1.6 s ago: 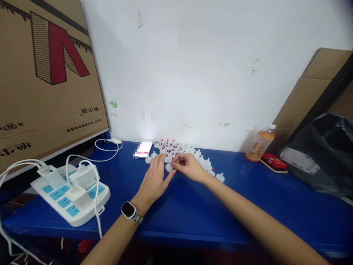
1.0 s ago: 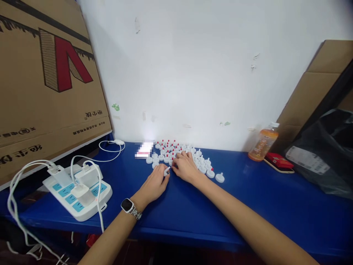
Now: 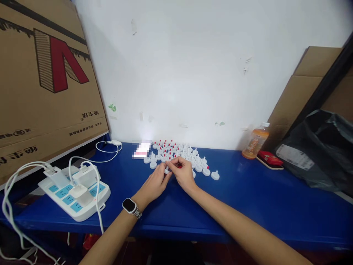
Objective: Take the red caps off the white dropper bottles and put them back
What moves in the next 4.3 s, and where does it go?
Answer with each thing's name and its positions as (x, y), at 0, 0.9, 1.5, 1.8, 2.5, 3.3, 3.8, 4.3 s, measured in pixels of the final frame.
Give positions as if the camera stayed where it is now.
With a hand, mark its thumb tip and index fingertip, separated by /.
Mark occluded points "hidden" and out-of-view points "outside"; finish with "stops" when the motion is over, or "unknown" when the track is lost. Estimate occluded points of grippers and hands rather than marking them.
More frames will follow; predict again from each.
white plastic dropper top: (167, 170) (159, 146) (151, 145) hidden hidden hidden hidden hidden
white plastic dropper top: hidden (151, 164) (151, 164) (151, 164) (162, 157) (168, 172) (167, 169) (167, 169)
left hand: (170, 172)/(170, 169) (166, 172)/(161, 179) (166, 173)/(161, 179) (166, 173)/(161, 179) (163, 164)/(159, 162) (168, 170)/(170, 173) stops
right hand: (167, 161)/(170, 165) (161, 143)/(162, 143) (152, 141)/(151, 142) (154, 145)/(154, 147) (164, 153)/(165, 154) (176, 170)/(177, 170) (175, 160)/(174, 161) (170, 160)/(169, 167)

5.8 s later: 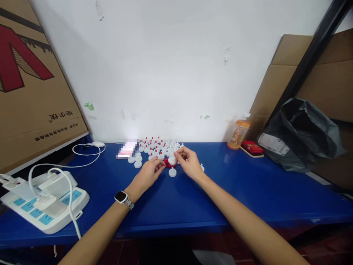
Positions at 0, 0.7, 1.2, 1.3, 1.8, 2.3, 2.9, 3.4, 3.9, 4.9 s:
white plastic dropper top: (172, 160) (155, 151) (138, 150) hidden hidden hidden hidden hidden hidden hidden
white plastic dropper top: (138, 164) (138, 164) (138, 164) (138, 164) (144, 169) (145, 172) (159, 162) (154, 162) (144, 157) (137, 159)
left hand: (166, 165)/(167, 167) (150, 173)/(151, 175) (140, 176)/(142, 177) (137, 175)/(138, 176) (144, 172)/(146, 165) (147, 175)/(149, 172) (160, 164)/(161, 162) (156, 165)/(157, 161) (135, 174)/(137, 174) (134, 174)/(135, 174)
right hand: (174, 153)/(176, 157) (158, 146)/(157, 148) (142, 151)/(142, 150) (137, 154)/(139, 152) (146, 162)/(146, 163) (157, 167)/(155, 169) (159, 155)/(162, 156) (153, 154)/(159, 158) (147, 153)/(146, 153) (136, 156)/(136, 155)

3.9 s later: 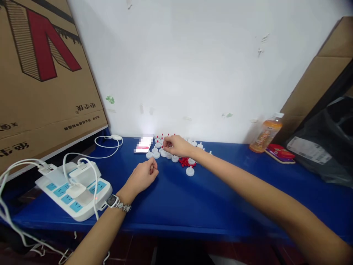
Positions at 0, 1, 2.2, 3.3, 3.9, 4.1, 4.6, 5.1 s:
white plastic dropper top: (164, 152) (155, 154) hidden hidden hidden hidden hidden hidden
white plastic dropper top: hidden hidden (177, 163) (177, 163) (168, 157) (168, 158) (175, 163) (176, 166)
small red cap: hidden hidden hidden (196, 184) (196, 184) (181, 177) (189, 153) hidden
small red cap: hidden hidden hidden (180, 157) (172, 154) (172, 154) (179, 160) (178, 160)
left hand: (155, 169)/(156, 169) (154, 169)/(155, 170) (180, 167)/(179, 167) (181, 165)/(181, 163) (172, 160)/(171, 157) (173, 160)/(172, 158) (179, 166)/(178, 162) (181, 171)/(176, 163)
right hand: (167, 149)/(166, 149) (155, 151)/(155, 150) (184, 164)/(185, 165) (180, 157)/(182, 160) (181, 183)/(180, 177) (183, 177)/(183, 177) (188, 155)/(186, 156) (180, 162)/(180, 162)

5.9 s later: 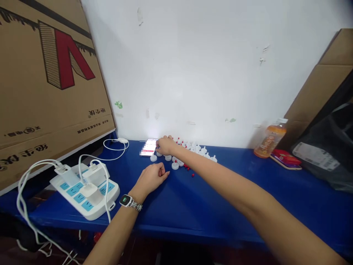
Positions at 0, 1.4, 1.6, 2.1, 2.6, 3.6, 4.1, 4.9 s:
white plastic dropper top: hidden (179, 173) (181, 175) (178, 171) (178, 171) (168, 163) hidden hidden
white plastic dropper top: (153, 158) (153, 158) (153, 158) (153, 158) (153, 158) (153, 158) (153, 158) (179, 164)
small red cap: hidden hidden (187, 169) (183, 164) (180, 165) (166, 156) hidden hidden
left hand: (168, 172)/(162, 175) (184, 178)/(184, 172) (185, 179)/(186, 173) (183, 174)/(183, 169) (182, 174)/(182, 170) (164, 171)/(160, 175) (152, 170)/(151, 175) (183, 168)/(181, 167)
right hand: (158, 150)/(158, 149) (192, 171)/(192, 172) (188, 168)/(187, 172) (183, 162)/(185, 165) (179, 161)/(183, 165) (168, 159)/(167, 160) (154, 155)/(155, 154) (190, 163)/(188, 165)

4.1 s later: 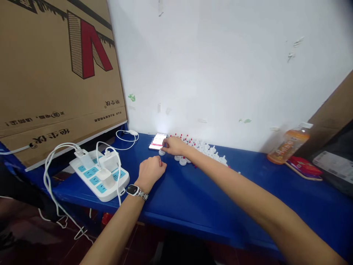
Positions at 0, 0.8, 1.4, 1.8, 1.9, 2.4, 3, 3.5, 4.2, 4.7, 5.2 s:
white plastic dropper top: (162, 152) (189, 160) (191, 164) (192, 167) (193, 166) (196, 170) (199, 166) (187, 162) (189, 158) hidden hidden
left hand: (161, 163)/(159, 168) (193, 163)/(190, 163) (193, 166)/(190, 168) (196, 170)/(195, 170) (196, 170)/(195, 170) (199, 174)/(196, 175) (185, 161)/(182, 155) (181, 157)/(181, 156) (188, 158)/(187, 145) (188, 155)/(190, 147) (189, 154)/(193, 145)
right hand: (163, 149)/(164, 148) (200, 159)/(198, 161) (198, 162)/(198, 163) (198, 161)/(197, 162) (200, 160)/(199, 162) (199, 162)/(200, 165) (201, 163)/(202, 163) (189, 159)/(185, 158) (192, 151)/(190, 148) (194, 150)/(191, 151) (196, 151)/(193, 152)

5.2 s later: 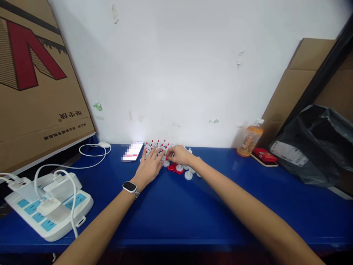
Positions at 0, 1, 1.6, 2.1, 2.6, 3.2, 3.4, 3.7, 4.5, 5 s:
white plastic dropper top: hidden hidden (162, 161) (161, 169) (161, 169) (161, 169) (163, 171) (163, 169) (168, 157) (165, 156)
small red cap: hidden hidden hidden hidden hidden (170, 162) (168, 164) (166, 163) (171, 150) hidden
left hand: (163, 161)/(167, 151) (163, 161)/(165, 152) (162, 166)/(166, 163) (165, 173)/(167, 166) (166, 172)/(167, 166) (166, 173)/(167, 162) (168, 174)/(168, 160) (168, 173)/(167, 157) (167, 172)/(164, 154) (161, 170)/(163, 169)
right hand: (170, 158)/(167, 159) (169, 154)/(170, 154) (169, 168)/(169, 166) (169, 171)/(170, 168) (171, 173)/(172, 170) (171, 162)/(169, 162) (167, 163)/(165, 163) (165, 163)/(165, 163) (171, 154)/(172, 153) (166, 154)/(165, 153)

